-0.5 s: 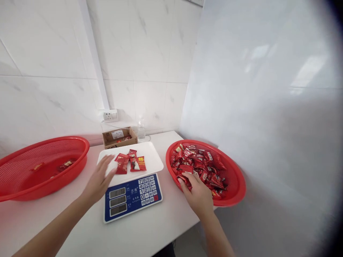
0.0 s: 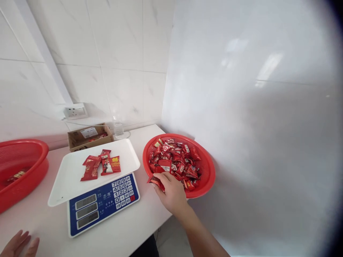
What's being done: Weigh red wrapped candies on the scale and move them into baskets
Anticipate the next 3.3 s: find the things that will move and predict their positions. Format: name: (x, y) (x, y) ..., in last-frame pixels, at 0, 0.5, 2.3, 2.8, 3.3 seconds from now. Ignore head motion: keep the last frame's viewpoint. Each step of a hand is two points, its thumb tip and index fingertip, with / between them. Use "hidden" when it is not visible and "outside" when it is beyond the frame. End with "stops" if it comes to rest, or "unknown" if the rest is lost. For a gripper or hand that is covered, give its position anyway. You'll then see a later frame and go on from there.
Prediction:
small red candy with gold lettering: hidden hidden hidden (182, 171) (139, 180)
dark red snack packet: (156, 183) (164, 177) hidden hidden hidden
right hand: (155, 184)/(153, 176) (159, 177)/(159, 173) (179, 170)/(178, 160) (180, 174)/(180, 173) (135, 170)/(140, 167)

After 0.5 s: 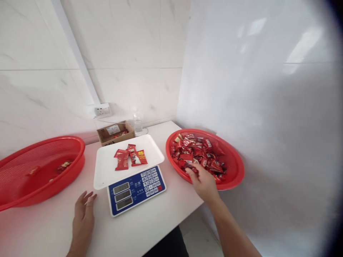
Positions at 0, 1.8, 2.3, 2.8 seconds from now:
small red candy with gold lettering: hidden hidden (207, 164) (172, 169)
right hand: (187, 168)/(186, 165) (204, 164)/(201, 154) (205, 167)/(205, 167) (168, 160)/(171, 158)

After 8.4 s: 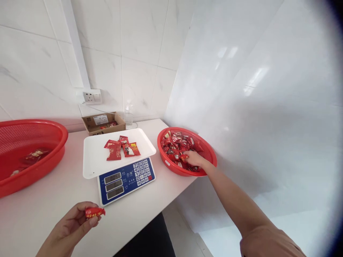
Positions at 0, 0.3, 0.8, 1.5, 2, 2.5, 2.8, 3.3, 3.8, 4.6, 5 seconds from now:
small red candy with gold lettering: (95, 212) (107, 201) (59, 225) outside outside outside outside outside (36, 251) (69, 228) (75, 228)
small red candy with gold lettering: hidden (148, 166) (82, 207) outside (48, 247) (45, 256) (65, 233) (45, 251) (35, 251) (84, 221) (88, 218)
small red candy with gold lettering: hidden (151, 164) (94, 201) (79, 234) (75, 243) (85, 230) (86, 227) (91, 225) (88, 238) (100, 208) (106, 205)
left hand: (95, 217)/(94, 209) (108, 200)/(109, 197) (66, 220)/(72, 215) outside/(33, 236) outside/(63, 233) (53, 253)/(63, 234) (66, 236)/(69, 214) (53, 244)/(57, 238) (39, 252)/(49, 241) (81, 220)/(88, 210) (81, 218)/(92, 210)

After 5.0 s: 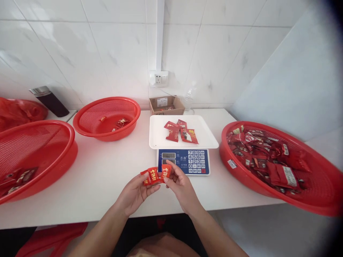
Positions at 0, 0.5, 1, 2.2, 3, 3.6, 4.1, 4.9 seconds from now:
small red candy with gold lettering: (145, 178) (145, 170) (143, 168) (147, 170) (150, 172) (144, 171) (103, 176) (106, 179)
small red candy with gold lettering: (154, 176) (154, 172) (157, 172) (162, 166) (164, 169) (160, 168) (117, 175) (121, 171)
small red candy with gold lettering: (166, 173) (166, 172) (164, 175) (169, 176) (167, 176) (158, 177) (115, 183) (118, 181)
left hand: (149, 173)/(155, 171) (152, 171)/(155, 170) (155, 167)/(157, 169) (158, 167)/(158, 172) (161, 170)/(159, 174) (155, 170)/(153, 174) (112, 175)/(114, 175) (112, 177)/(115, 170)
right hand: (163, 177)/(165, 162) (169, 171)/(164, 167) (168, 174)/(164, 168) (175, 170)/(172, 166) (169, 176)/(169, 167) (164, 168)/(163, 172) (122, 177)/(122, 180) (123, 186)/(120, 176)

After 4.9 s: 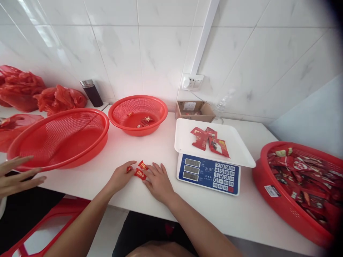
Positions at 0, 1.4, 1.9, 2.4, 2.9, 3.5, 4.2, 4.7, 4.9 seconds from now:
small red candy with gold lettering: (129, 169) (131, 160) (156, 157) (150, 159) (147, 161) (151, 165) (206, 150) stops
small red candy with gold lettering: (140, 174) (79, 163) hidden hidden hidden hidden hidden hidden hidden
left hand: (135, 169)/(137, 163) (134, 159)/(135, 157) (158, 157)/(160, 154) (152, 162)/(153, 158) (152, 161)/(151, 160) (158, 153)/(156, 159) (183, 150)/(182, 146) (162, 160)/(159, 166) (163, 161)/(160, 167)
right hand: (144, 180)/(141, 169) (162, 188)/(156, 184) (164, 190)/(157, 187) stops

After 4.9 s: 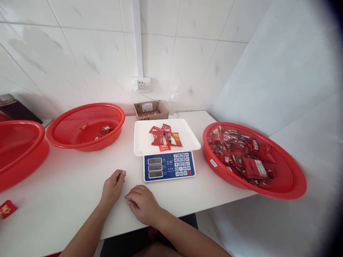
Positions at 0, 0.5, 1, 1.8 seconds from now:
left hand: (125, 172)/(124, 178) (126, 173)/(125, 178) (125, 174)/(126, 180) (78, 164)/(74, 155)
right hand: (129, 201)/(124, 201) (147, 172)/(142, 170) (167, 140)/(165, 137) (160, 140)/(160, 127)

